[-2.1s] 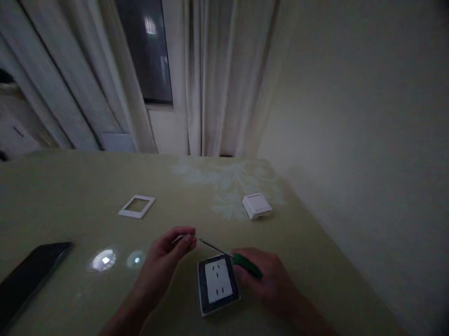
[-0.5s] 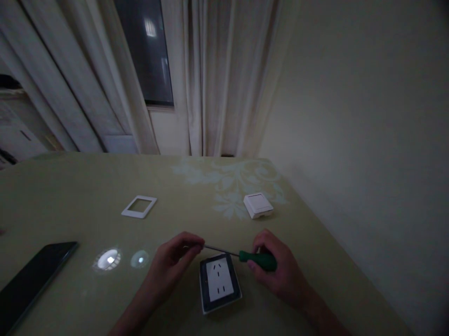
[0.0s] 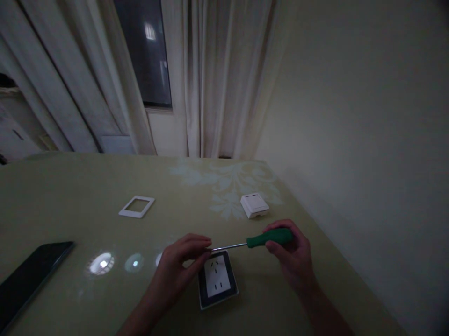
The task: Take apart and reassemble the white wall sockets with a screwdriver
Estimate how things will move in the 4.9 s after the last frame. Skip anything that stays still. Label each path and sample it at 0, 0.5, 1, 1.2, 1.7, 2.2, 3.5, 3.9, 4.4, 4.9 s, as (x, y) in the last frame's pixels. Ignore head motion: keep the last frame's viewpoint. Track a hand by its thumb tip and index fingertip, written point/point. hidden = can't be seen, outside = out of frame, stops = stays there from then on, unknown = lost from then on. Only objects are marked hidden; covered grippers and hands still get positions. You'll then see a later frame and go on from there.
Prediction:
green-handled screwdriver: (255, 242) (266, 248) (245, 237) (243, 237) (235, 249) (236, 256) (236, 239) (243, 237) (240, 239) (241, 242)
five-hole wall socket body: (217, 278) (217, 278) (217, 278) (217, 278) (217, 278) (219, 277) (215, 264) stops
left hand: (208, 251)/(213, 250) (231, 264)/(230, 266) (230, 264)/(231, 269) (228, 266)/(231, 268) (228, 268)/(230, 269) (221, 297)/(231, 255) (218, 285)/(219, 240) (218, 282)/(219, 240) stops
right hand: (265, 240)/(272, 230) (265, 255)/(271, 219) (234, 256)/(231, 213) (233, 254)/(228, 214) (232, 264)/(219, 232) (238, 264)/(217, 232) (237, 243)/(225, 217) (234, 237)/(230, 210) (241, 235)/(231, 212) (240, 241)/(228, 214)

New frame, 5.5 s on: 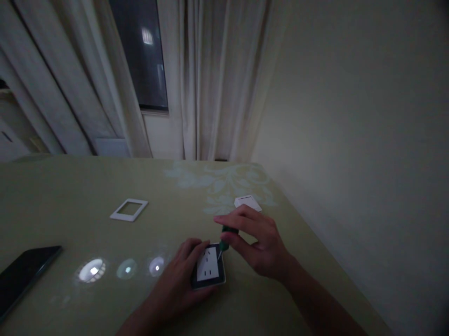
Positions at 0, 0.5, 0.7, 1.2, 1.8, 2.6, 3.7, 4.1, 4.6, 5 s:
green-handled screwdriver: (225, 242) (227, 245) (224, 244) (219, 237) (223, 236) (224, 236) (208, 241) (209, 240) (212, 233) (213, 230)
left hand: (210, 284)/(211, 244) (211, 282)/(211, 244) (210, 282)/(211, 243) (211, 283)/(211, 243) (210, 281)/(211, 242) (211, 281)/(211, 242) (210, 290)/(213, 248) (209, 290)/(213, 248) (210, 292)/(211, 249) (211, 295)/(212, 250)
right hand: (225, 233)/(215, 222) (222, 244)/(219, 234) (227, 247)/(213, 230) (220, 240)/(210, 218) (222, 239)/(215, 221) (219, 243)/(219, 224) (208, 242)/(212, 224) (209, 240)/(211, 223) (212, 220)/(214, 202) (217, 215)/(218, 199)

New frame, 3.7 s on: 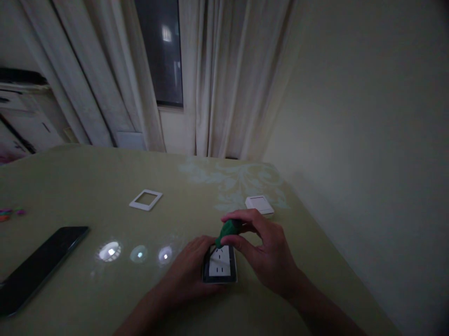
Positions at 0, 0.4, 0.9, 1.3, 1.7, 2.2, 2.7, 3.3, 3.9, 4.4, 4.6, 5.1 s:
green-handled screwdriver: (223, 237) (224, 236) (226, 229) (227, 227) (228, 227) (225, 231) (225, 232) (226, 232) (216, 239) (222, 247) (226, 239) (214, 238)
left hand: (220, 285)/(224, 244) (219, 284)/(223, 244) (219, 286)/(221, 245) (220, 289)/(222, 246) (219, 287)/(222, 244) (219, 286)/(221, 246) (220, 286)/(222, 247) (220, 286)/(222, 247) (223, 282)/(223, 251) (225, 281)/(225, 248) (224, 279)/(224, 249) (223, 273)/(225, 246)
right hand: (223, 238)/(227, 220) (224, 236)/(227, 220) (227, 217)/(229, 199) (232, 212)/(233, 197) (233, 215)/(234, 197) (227, 224)/(228, 203) (227, 227)/(227, 203) (230, 229)/(229, 204) (227, 242)/(212, 214) (217, 254)/(218, 235) (223, 245)/(219, 222) (204, 243)/(203, 218)

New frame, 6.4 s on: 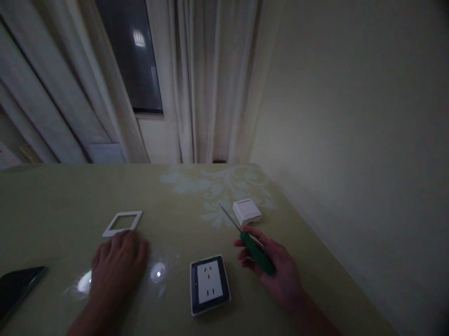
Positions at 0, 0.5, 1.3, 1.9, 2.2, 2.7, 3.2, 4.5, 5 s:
green-handled screwdriver: (247, 240) (247, 245) (229, 251) (234, 255) (235, 261) (237, 253) (236, 246) (235, 244) (232, 244)
white socket cover frame: (123, 223) (152, 237) (213, 276) (212, 278) (212, 284) (210, 297) (211, 281) (213, 266) (215, 281)
left hand: (142, 243)/(138, 236) (156, 249)/(165, 246) (198, 292)/(205, 253) (203, 309)/(188, 251) (202, 333)/(184, 254) outside/(179, 256) (200, 321)/(201, 256) (209, 292)/(202, 243) (204, 301)/(205, 254)
right hand: (264, 237)/(244, 229) (249, 247)/(239, 240) (220, 260)/(220, 267) (223, 295)/(220, 269) (227, 317)/(222, 288) outside/(223, 251) (223, 318)/(222, 253) (227, 255)/(224, 263) (219, 255)/(220, 262)

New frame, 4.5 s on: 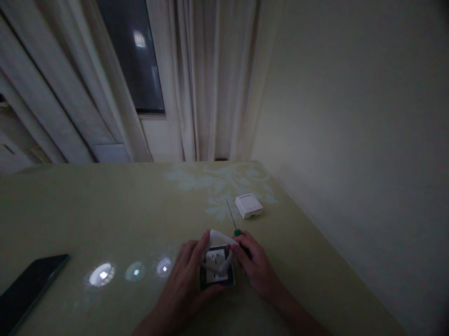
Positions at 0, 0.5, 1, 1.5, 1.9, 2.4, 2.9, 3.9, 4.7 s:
white socket cover frame: (218, 252) (220, 265) (215, 267) stops
left hand: (215, 278)/(207, 233) (211, 285)/(210, 244) (207, 287)/(206, 244) (207, 294)/(207, 248) (207, 291)/(208, 247) (207, 292)/(208, 248) (206, 293)/(207, 248) (208, 296)/(207, 250) (206, 296)/(208, 249)
right hand: (231, 243)/(228, 251) (224, 243)/(224, 250) (222, 300)/(222, 238) (224, 300)/(222, 244) (226, 302)/(224, 245) stops

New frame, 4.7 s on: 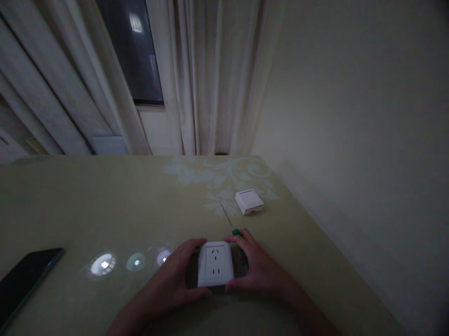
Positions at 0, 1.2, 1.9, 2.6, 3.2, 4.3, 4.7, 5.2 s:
green-handled screwdriver: (236, 232) (236, 233) (251, 229) (269, 218) (260, 219) (226, 246) (235, 256) (239, 254)
five-hole wall socket body: (215, 264) (215, 264) (216, 251) (226, 206) (235, 201) (242, 202) stops
white socket cover frame: (215, 264) (215, 264) (216, 251) (226, 205) (235, 200) (242, 201) stops
white wall switch box: (249, 201) (249, 201) (249, 201) (252, 203) (260, 200) (264, 201) stops
left hand: (205, 292)/(207, 245) (203, 288)/(206, 245) (207, 270)/(203, 234) (224, 213)/(217, 201) (232, 208)/(227, 200) unknown
right hand: (225, 300)/(223, 242) (226, 299)/(223, 241) (236, 240)/(234, 226) (259, 216)/(255, 213) (253, 220)/(247, 212) (227, 263)/(221, 256) (233, 254)/(231, 273) (247, 242)/(230, 257)

